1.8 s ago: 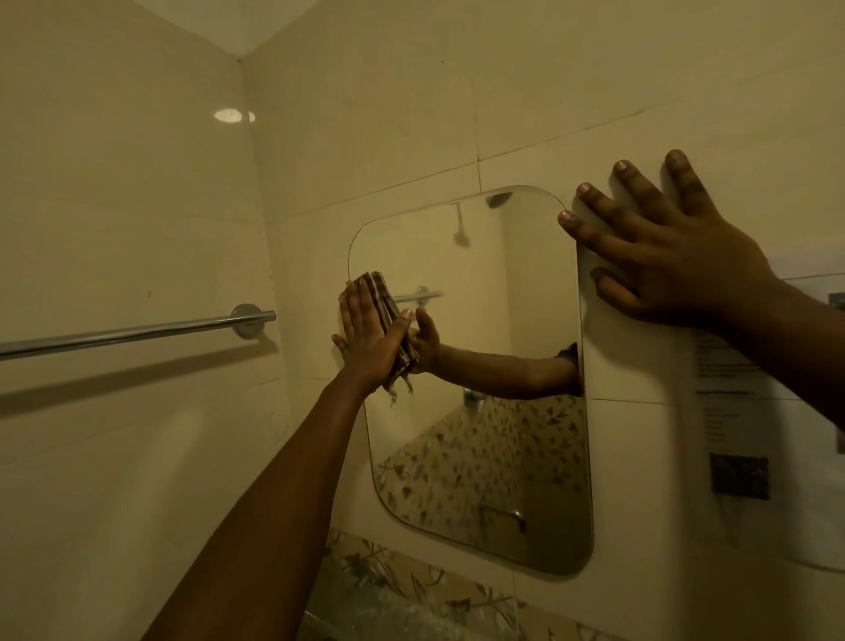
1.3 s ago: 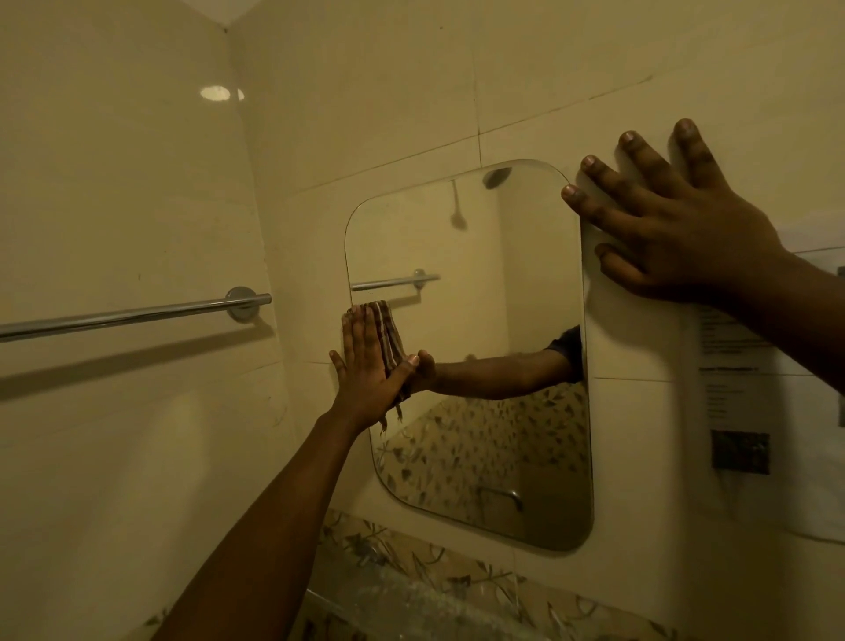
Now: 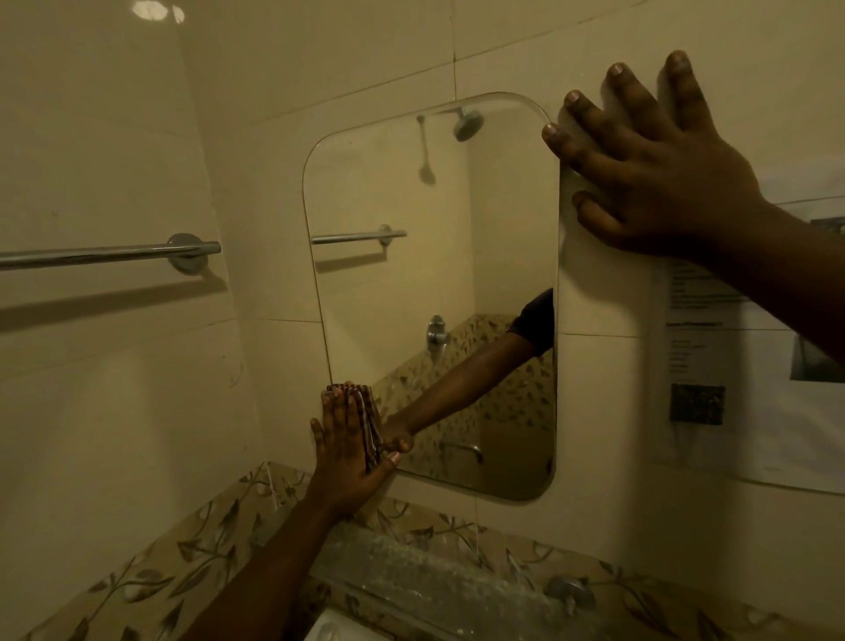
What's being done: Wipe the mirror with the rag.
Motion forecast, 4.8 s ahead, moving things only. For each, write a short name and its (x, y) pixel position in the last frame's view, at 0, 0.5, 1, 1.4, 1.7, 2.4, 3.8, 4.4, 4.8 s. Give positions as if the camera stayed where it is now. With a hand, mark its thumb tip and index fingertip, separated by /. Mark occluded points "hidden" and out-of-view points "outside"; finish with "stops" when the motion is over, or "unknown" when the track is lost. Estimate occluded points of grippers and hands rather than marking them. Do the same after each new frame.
dark striped rag: (364, 420) (395, 425) (467, 425) (505, 419) (530, 410) (544, 325) (347, 298) (411, 241) (495, 252)
left hand: (397, 450)/(351, 397) (432, 456)/(378, 399) (518, 489)/(457, 417) (573, 507)/(515, 425) (586, 495)/(537, 416) (579, 390)/(537, 319) (363, 289)/(311, 263) (448, 254)/(381, 206) (541, 296)/(482, 217)

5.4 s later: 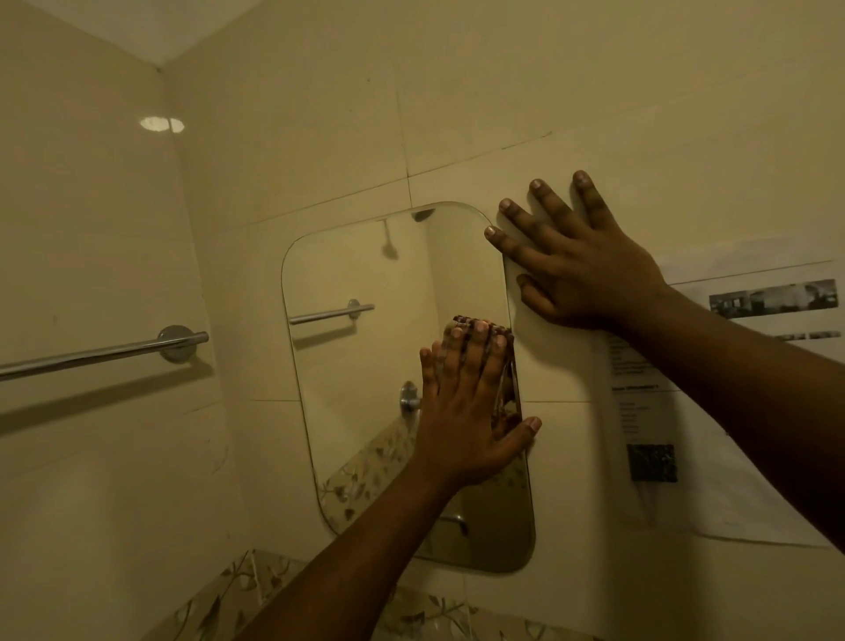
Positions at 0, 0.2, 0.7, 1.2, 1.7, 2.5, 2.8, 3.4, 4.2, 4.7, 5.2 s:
dark striped rag: (495, 359) (496, 349) (480, 261) (440, 238) (385, 259) (322, 275) (319, 296) (326, 384) (350, 496) (367, 512) (419, 503)
left hand: (528, 413)/(490, 334) (521, 397)/(490, 320) (516, 300)/(476, 228) (467, 254)/(428, 201) (410, 271)/(368, 222) (343, 276)/(297, 244) (335, 295)/(290, 265) (352, 396)/(307, 350) (382, 519)/(337, 471) (403, 537)/(352, 483) (458, 543)/(405, 478)

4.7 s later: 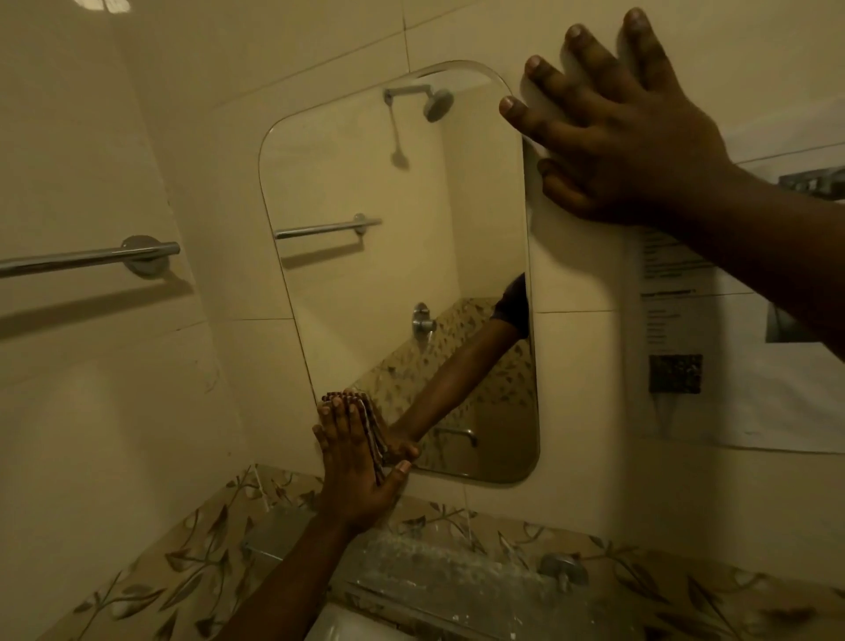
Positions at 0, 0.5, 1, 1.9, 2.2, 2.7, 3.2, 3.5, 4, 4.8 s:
dark striped rag: (367, 431) (421, 422) (436, 409) (510, 374) (504, 329) (483, 202) (480, 157) (469, 126) (442, 112) (333, 145)
left hand: (404, 454)/(350, 403) (461, 459)/(405, 398) (467, 451)/(429, 386) (557, 467)/(555, 388) (542, 426)/(549, 347) (507, 297)/(514, 210) (502, 197)/(497, 97) (497, 155)/(487, 54) (464, 127)/(443, 37) (353, 149)/(309, 89)
right hand: (543, 164)/(516, 87) (545, 164)/(520, 88) (545, 164)/(520, 88) (545, 164)/(520, 88) (548, 164)/(522, 90) (548, 165)/(521, 85) (546, 162)/(540, 69) (545, 170)/(520, 91) stops

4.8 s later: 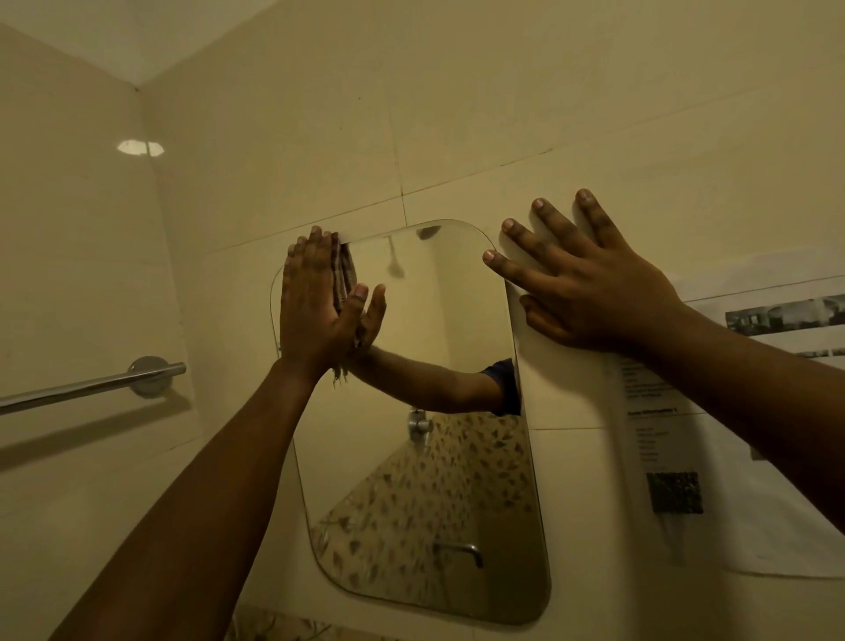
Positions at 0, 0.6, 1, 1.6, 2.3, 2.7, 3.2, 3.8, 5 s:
dark striped rag: (338, 278) (306, 295) (314, 328) (321, 411) (351, 535) (384, 554) (431, 473) (386, 304) (428, 291)
left hand: (355, 281)/(319, 234) (311, 282)/(270, 269) (311, 306)/(267, 309) (322, 393)/(277, 394) (356, 524)/(308, 522) (397, 544)/(343, 533) (450, 463)/(384, 455) (400, 275)/(332, 286) (468, 327)/(423, 248)

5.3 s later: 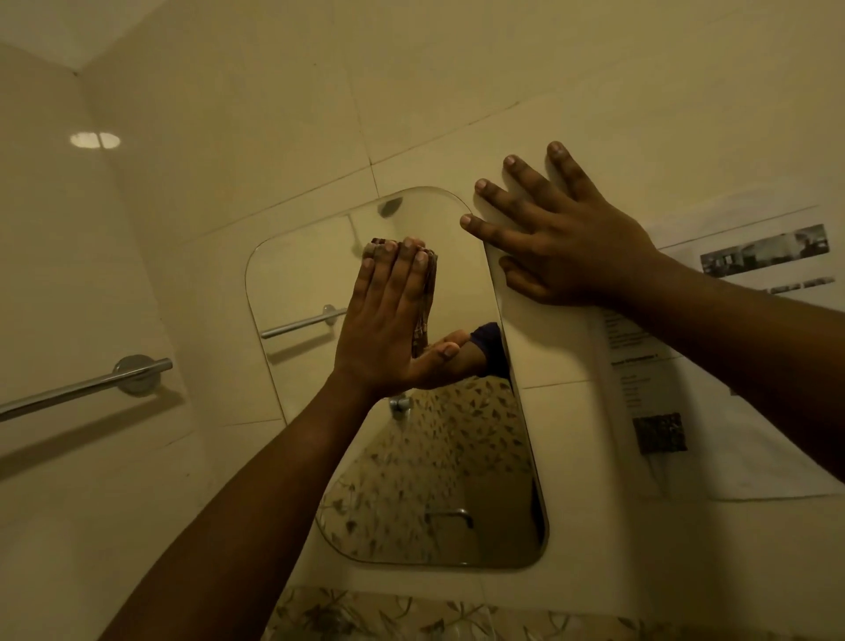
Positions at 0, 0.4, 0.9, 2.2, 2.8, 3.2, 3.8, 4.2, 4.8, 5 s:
dark striped rag: (421, 291) (423, 339) (461, 441) (478, 490) (474, 330) (447, 269) (416, 229) (382, 230) (305, 269) (292, 276)
left hand: (453, 334)/(414, 251) (474, 431)/(451, 348) (495, 533)/(489, 454) (506, 569)/(543, 523) (479, 413)/(505, 355) (463, 314)/(469, 241) (431, 226)/(395, 166) (394, 213)/(339, 182) (314, 258)/(265, 236) (297, 267)/(251, 252)
right hand: (503, 260)/(473, 204) (504, 256)/(472, 201) (502, 257)/(471, 202) (504, 256)/(470, 203) (503, 256)/(471, 201) (502, 256)/(483, 179) (501, 262)/(470, 195) stops

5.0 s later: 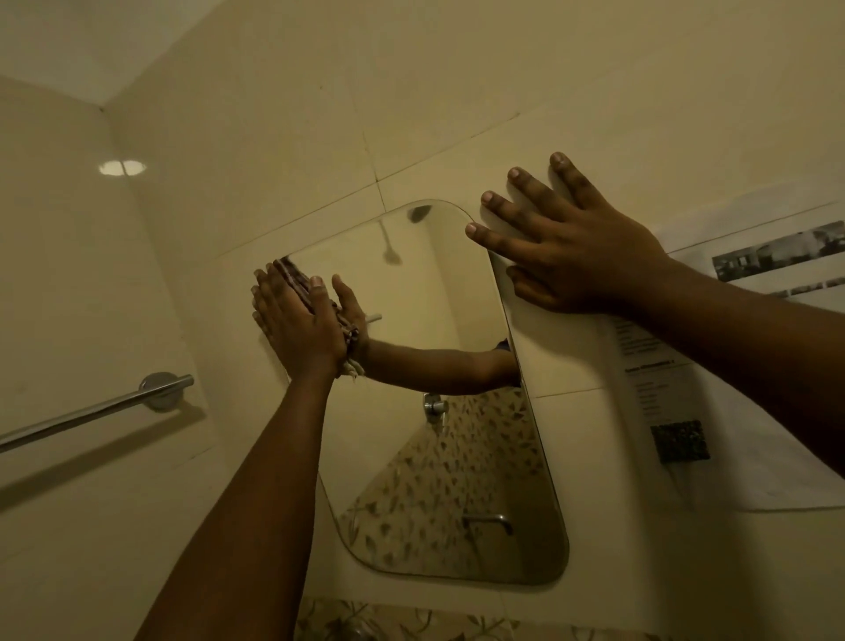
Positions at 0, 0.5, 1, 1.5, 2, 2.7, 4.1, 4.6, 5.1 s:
dark striped rag: (305, 292) (327, 375) (353, 450) (384, 514) (469, 509) (495, 373) (328, 332) (325, 380) (359, 412)
left hand: (309, 283)/(265, 270) (328, 365)/(284, 356) (361, 450)/(316, 428) (403, 510)/(345, 491) (503, 525)/(442, 476) (547, 424)/(501, 356) (333, 315)/(280, 318) (322, 361)/(276, 369) (352, 394)/(310, 409)

